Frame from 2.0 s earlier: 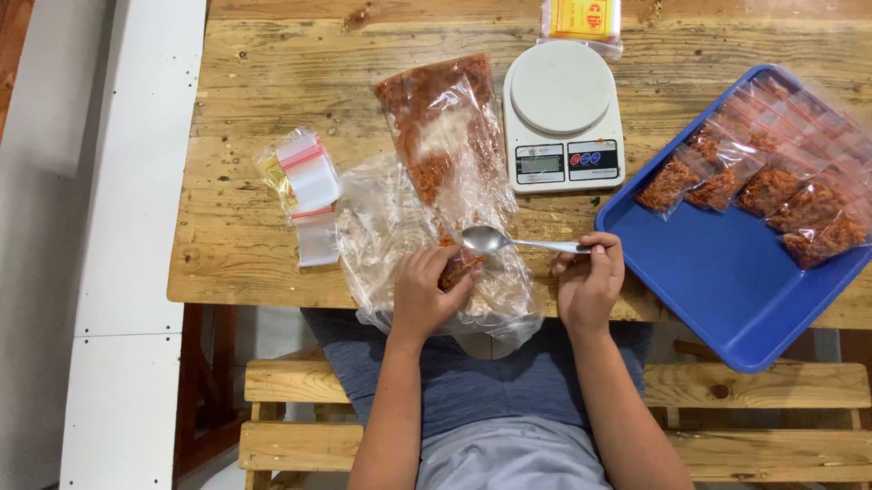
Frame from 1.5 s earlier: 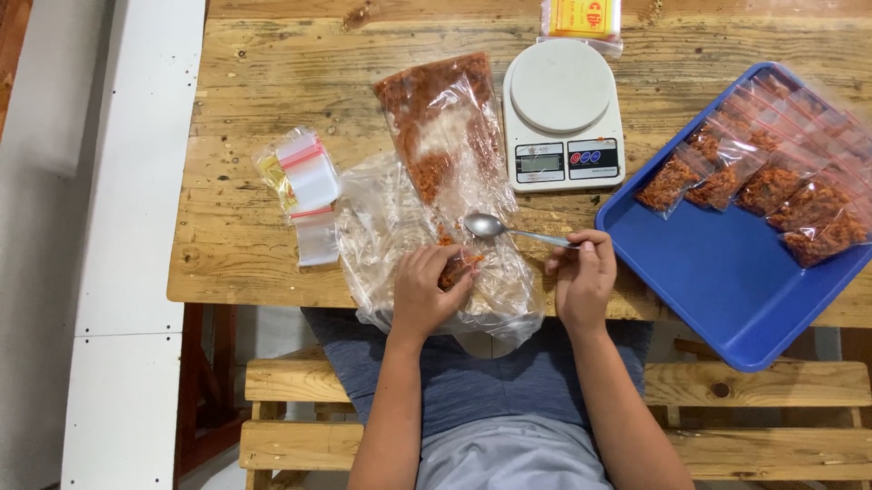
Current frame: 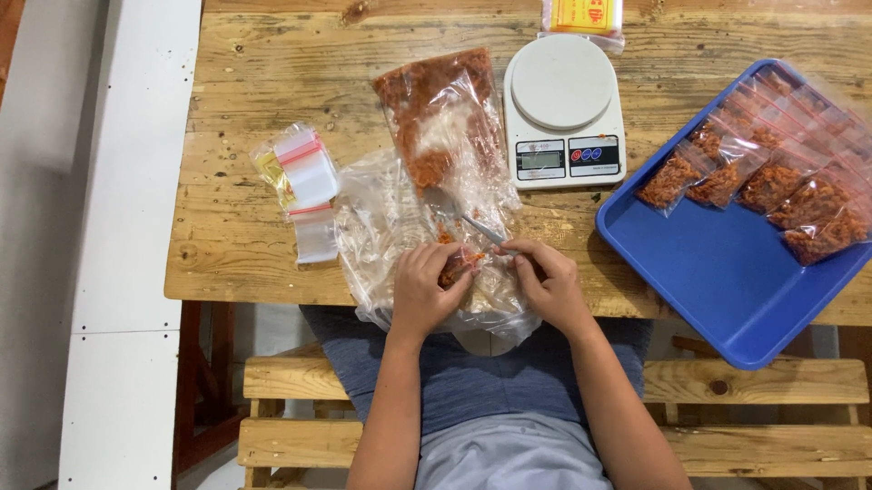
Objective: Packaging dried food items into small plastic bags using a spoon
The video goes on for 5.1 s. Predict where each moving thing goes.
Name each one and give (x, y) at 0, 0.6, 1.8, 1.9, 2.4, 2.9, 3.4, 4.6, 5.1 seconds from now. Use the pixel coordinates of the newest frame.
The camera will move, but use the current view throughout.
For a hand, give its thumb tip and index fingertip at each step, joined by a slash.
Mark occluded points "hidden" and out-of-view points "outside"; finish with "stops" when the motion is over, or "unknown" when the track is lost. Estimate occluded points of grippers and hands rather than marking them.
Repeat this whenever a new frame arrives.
metal spoon: (471, 220) (472, 225) (474, 225) (478, 226) (490, 227) (498, 231) (503, 237) (482, 234) (479, 231)
right hand: (514, 257)/(496, 246) (520, 254)/(502, 249) (522, 253)/(506, 254) (531, 253)/(513, 253) (544, 244)/(536, 239) (557, 244)/(550, 239) (566, 243)/(562, 240) (536, 251)/(528, 246) (531, 252)/(522, 248)

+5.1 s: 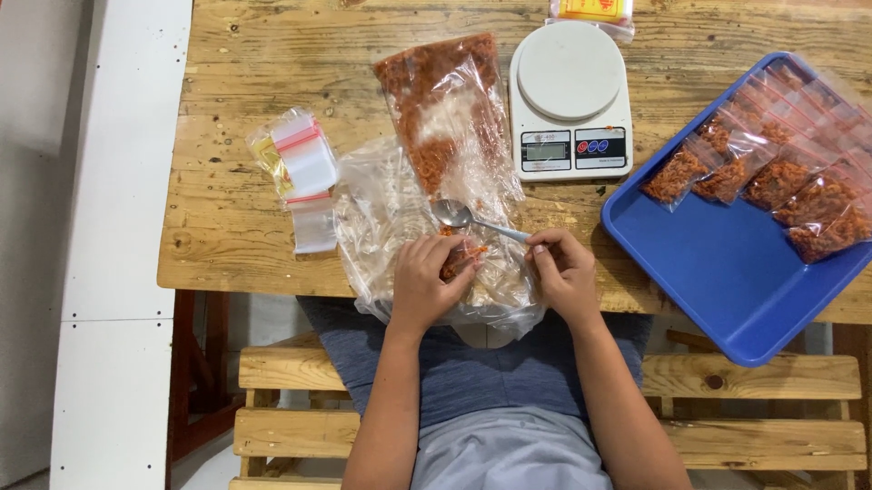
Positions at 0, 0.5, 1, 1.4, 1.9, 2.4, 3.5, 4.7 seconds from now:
right hand: (535, 245)/(526, 242) (541, 244)/(522, 237) (536, 242)/(522, 231) (533, 240)/(521, 235) (531, 240)/(518, 237) (526, 243)/(512, 241) (525, 245)/(511, 244) (537, 240)/(552, 251)

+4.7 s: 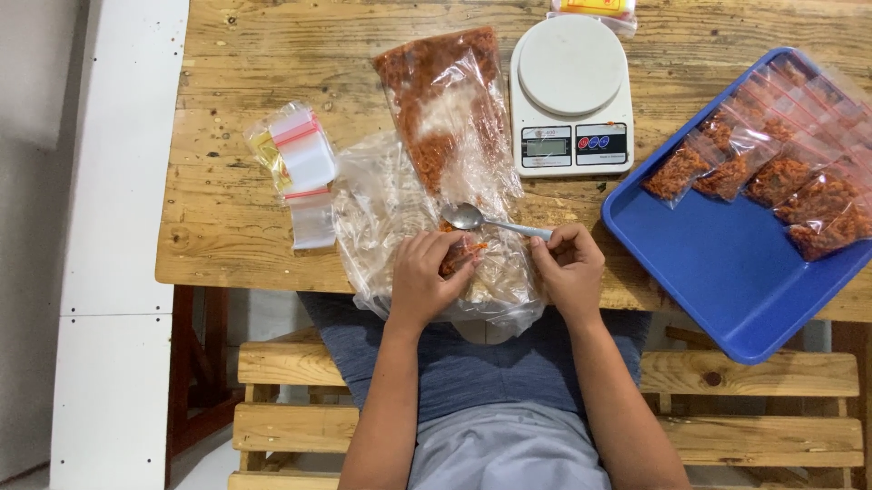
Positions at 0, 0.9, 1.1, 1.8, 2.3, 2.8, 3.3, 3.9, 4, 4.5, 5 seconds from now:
metal spoon: (496, 223) (497, 225) (497, 224) (498, 220) (517, 239) (492, 223) (523, 222) (506, 237) (506, 237) (509, 245) (525, 228)
small open zip bag of orange dried food: (458, 256) (454, 256) (438, 251) (427, 256) (425, 253) (427, 254) (427, 255) (429, 254) stops
left hand: (474, 265)/(466, 239) (477, 267)/(465, 239) (453, 260)/(454, 231) (448, 249)/(435, 224) (439, 245)/(431, 223) (445, 246)/(438, 224) (446, 246)/(438, 224) stops
right hand: (537, 236)/(553, 247) (533, 239)/(550, 251) (530, 240)/(549, 250) (535, 238)/(542, 235) (545, 248)/(561, 256) (520, 248)/(523, 233) (566, 229)/(558, 215) (552, 236)/(536, 236) (550, 235)/(534, 237) (560, 231)/(540, 234) (588, 228)/(570, 226)

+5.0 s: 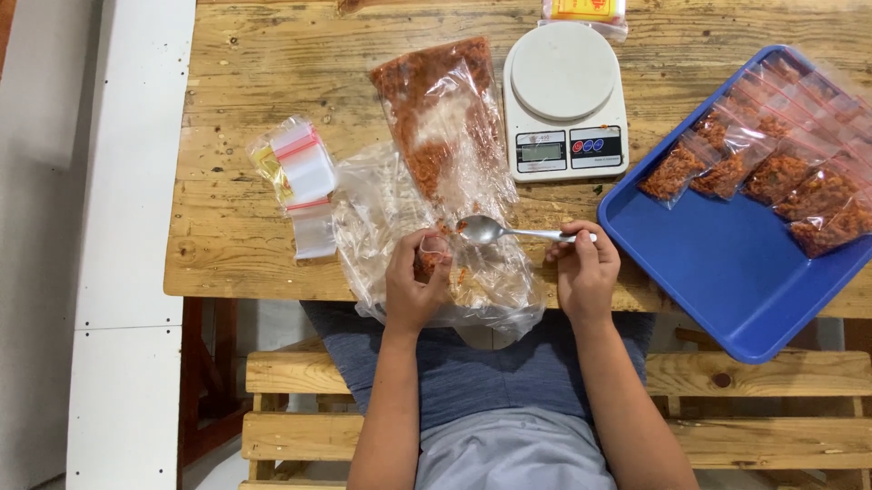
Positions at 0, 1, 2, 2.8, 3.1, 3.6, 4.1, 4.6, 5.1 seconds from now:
metal spoon: (520, 233) (522, 235) (512, 240) (509, 242) (511, 238) (518, 238) (518, 258) (505, 264) (504, 256)
left hand: (448, 253)/(436, 230) (463, 261)/(450, 233) (462, 261)/(449, 235) (464, 260)/(447, 240) (464, 262)/(450, 240) (465, 264)/(452, 241) (462, 261)/(450, 239) (462, 259)/(448, 238) (452, 256)/(439, 235)
right hand: (582, 231)/(565, 229) (589, 237)/(569, 234) (580, 247)/(560, 240) (577, 250)/(557, 243) (579, 240)/(559, 237) (592, 235)/(569, 235) (585, 235)/(564, 246) (549, 243)/(533, 252) (563, 236)/(539, 245)

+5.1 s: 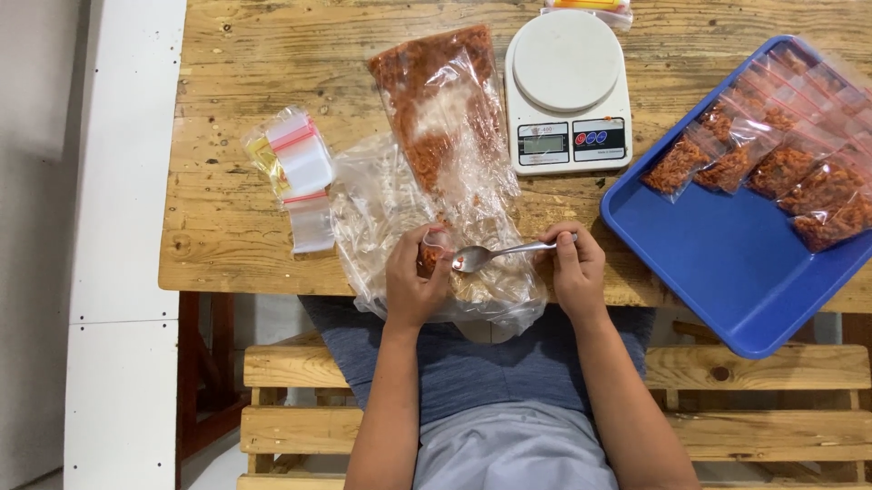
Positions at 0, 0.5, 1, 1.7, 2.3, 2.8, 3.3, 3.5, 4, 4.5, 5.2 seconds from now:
right hand: (566, 230)/(541, 239) (571, 230)/(549, 243) (565, 230)/(542, 241) (553, 230)/(533, 240) (547, 232)/(530, 241) (546, 232)/(529, 241) (546, 233)/(529, 242) (547, 233)/(530, 242) (545, 233)/(528, 241) (544, 235)/(529, 244) (573, 227)/(552, 235)

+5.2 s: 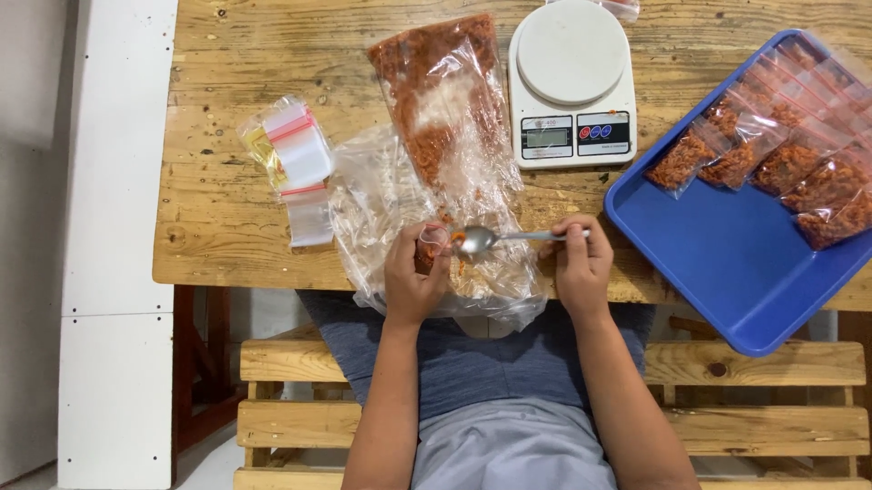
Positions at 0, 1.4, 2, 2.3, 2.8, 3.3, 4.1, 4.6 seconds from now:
metal spoon: (515, 237) (506, 240) (523, 267) (509, 263) (513, 246) (528, 232) (518, 239) (521, 234)
small open zip bag of orange dried food: (431, 249) (450, 253) (435, 246) stops
left hand: (451, 243)/(440, 227) (473, 256)/(458, 225) (456, 242)/(441, 220) (457, 243)/(442, 220) (456, 243)/(442, 220) (464, 246)/(448, 226) stops
right hand: (577, 223)/(556, 230) (586, 241)/(552, 240) (595, 222)/(565, 240) (572, 224)/(547, 244) (591, 223)/(559, 235) (612, 227)/(582, 235) (580, 220)/(556, 234) (588, 218)/(563, 229)

